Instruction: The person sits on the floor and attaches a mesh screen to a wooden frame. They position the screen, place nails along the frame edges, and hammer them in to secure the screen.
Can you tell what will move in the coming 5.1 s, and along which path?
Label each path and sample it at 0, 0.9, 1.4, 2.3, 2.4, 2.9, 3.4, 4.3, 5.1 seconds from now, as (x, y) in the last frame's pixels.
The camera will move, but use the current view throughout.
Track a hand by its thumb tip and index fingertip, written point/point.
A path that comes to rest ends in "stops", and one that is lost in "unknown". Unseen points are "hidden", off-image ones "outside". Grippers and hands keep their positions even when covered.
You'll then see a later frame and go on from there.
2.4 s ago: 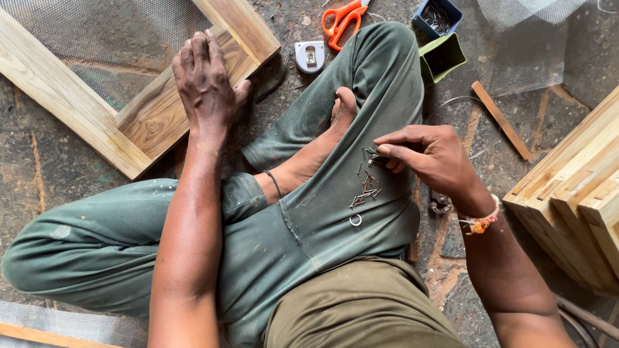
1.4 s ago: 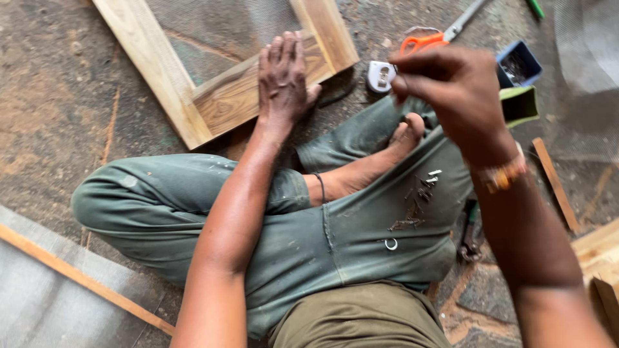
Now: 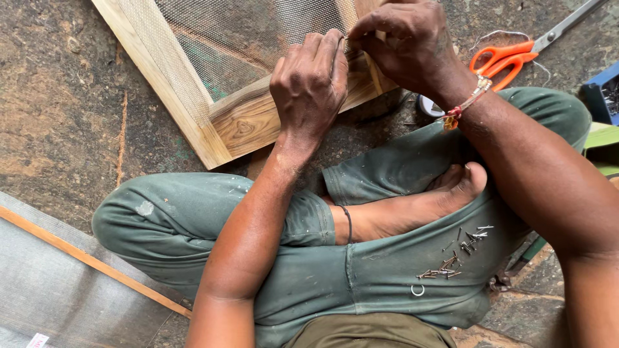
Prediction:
left hand: (341, 45)/(334, 31) (343, 45)/(337, 30) (346, 44)/(340, 33) (339, 47)/(339, 43) (337, 45)/(337, 41) (337, 48)/(334, 47) (342, 47)/(340, 42) (350, 48)/(346, 37) (352, 49)/(348, 39)
right hand: (362, 38)/(360, 39) (365, 29)/(363, 28) (361, 34)/(360, 32) (368, 42)/(362, 37) (372, 44)/(366, 33) (382, 36)/(380, 20) (380, 40)/(378, 23) (370, 31)/(378, 23) (370, 34)/(382, 36)

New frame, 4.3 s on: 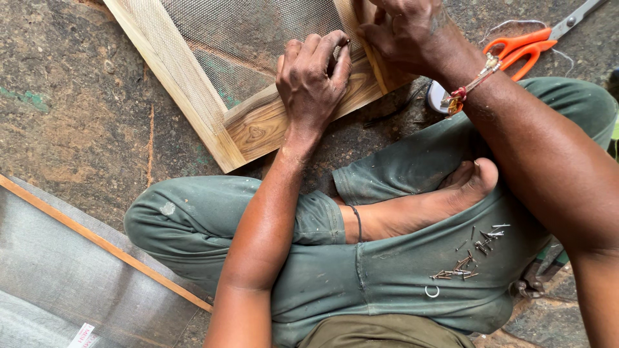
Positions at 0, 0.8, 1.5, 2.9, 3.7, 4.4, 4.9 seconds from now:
hammer with wooden handle: hidden hidden hidden hidden (512, 310) (579, 98) (432, 73)
single small nail: (348, 43) (349, 44) (350, 42) (356, 37) (365, 25) (372, 15) (370, 22)
left hand: (345, 47)/(340, 37) (347, 47)/(342, 38) (349, 46)/(343, 36) (354, 41)/(351, 36) (370, 41)/(366, 39) (368, 22)/(360, 26) (369, 26)/(362, 24)
right hand: (366, 27)/(373, 19) (368, 30)/(382, 30) (369, 28)/(383, 27) (528, 5)/outside (534, 266)/(554, 258) (546, 189)/(577, 160) (456, 136)/(474, 103)

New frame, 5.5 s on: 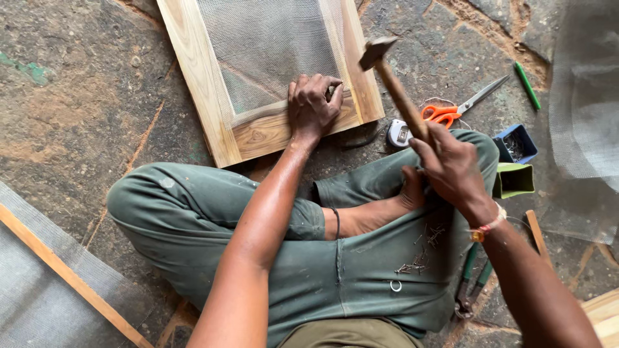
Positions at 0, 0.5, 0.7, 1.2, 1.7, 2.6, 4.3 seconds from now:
wooden frame with mesh screen: (271, 58) (266, 4) outside (291, 8) (289, 35) (256, 53) (159, 113)
hammer with wooden handle: (403, 104) (521, 172) (540, 195) (555, 218) (547, 240) (599, 299) (428, 184)
left hand: (341, 88)/(335, 86) (356, 105)/(333, 60) (341, 97)/(336, 43) (348, 101)/(349, 54) (349, 105)/(347, 61) (332, 63)/(326, 64) (250, 109)/(226, 79)
right hand: (413, 140)/(417, 126) (497, 204)/(498, 188) (510, 219)/(507, 206) (491, 246)/(504, 236) (481, 261)/(503, 259) (497, 310)/(532, 317) (412, 235)/(422, 224)

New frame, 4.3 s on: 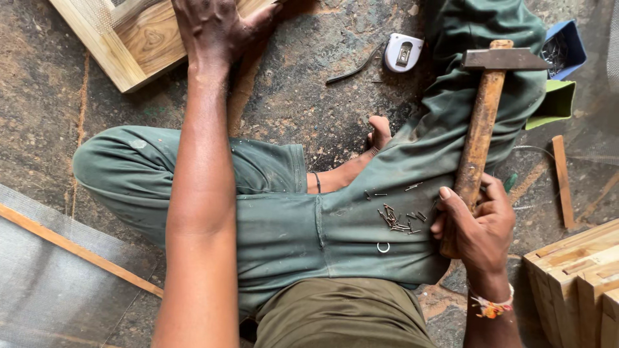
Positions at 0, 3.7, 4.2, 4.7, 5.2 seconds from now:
wooden frame with mesh screen: (145, 29) hidden hidden (178, 37) outside
hammer with wooden handle: (481, 135) (340, 55) (340, 55) (342, 0) outside
right hand: (445, 190)/(458, 178) (373, 139)/(358, 133) (369, 149)/(344, 143) (380, 62)/(405, 14) (368, 41)/outside

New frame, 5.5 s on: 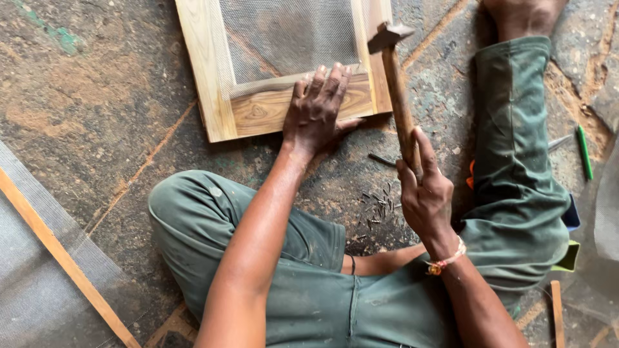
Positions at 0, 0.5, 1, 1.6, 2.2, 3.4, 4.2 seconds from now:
wooden frame with mesh screen: (288, 46) (291, 50) (291, 54) (295, 58) (294, 61) (293, 55) (306, 58)
hammer with wooden handle: (400, 102) (411, 89) (397, 103) (399, 111) (396, 111) (404, 108) (438, 145)
left hand: (359, 124)/(344, 70) (360, 127)/(347, 72) (366, 122)/(351, 68) (343, 95)/(350, 64) (365, 107)/(351, 64) (360, 111)/(342, 70) (358, 139)/(351, 83)
right hand: (401, 161)/(423, 125) (412, 161)/(431, 123) (408, 165)/(417, 128) (407, 165)/(418, 131) (410, 163)/(419, 127) (405, 161)/(423, 130) (398, 169)/(431, 139)

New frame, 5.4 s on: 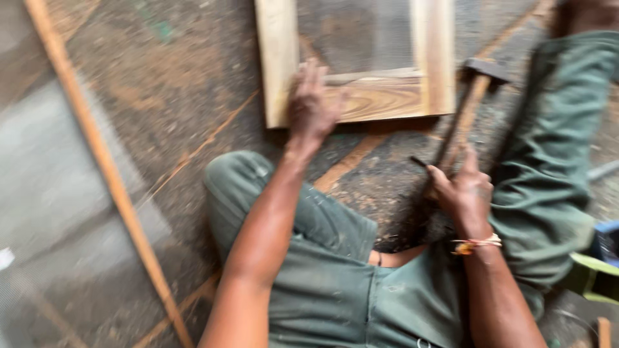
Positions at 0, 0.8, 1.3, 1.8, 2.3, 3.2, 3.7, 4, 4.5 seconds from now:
wooden frame with mesh screen: (356, 43) (353, 29) (355, 32) (343, 41) (356, 39) (358, 80) (357, 75) stops
hammer with wooden handle: (462, 126) (470, 105) stops
single small nail: hidden hidden hidden hidden hidden hidden hidden (416, 174) (427, 136)
left hand: (347, 91)/(321, 68) (312, 79)/(291, 52) (318, 73)/(298, 47) (311, 76)/(290, 48) (313, 75)/(292, 49) (316, 65)/(291, 46) unknown
right hand: (430, 169)/(465, 147) (441, 53)/(431, 33) (424, 63)/(432, 33) (414, 66)/(420, 27) (380, 101)/(396, 59) (450, 164)/(444, 158) (412, 183)/(418, 181) (415, 169)/(421, 166) (433, 132)/(446, 122)

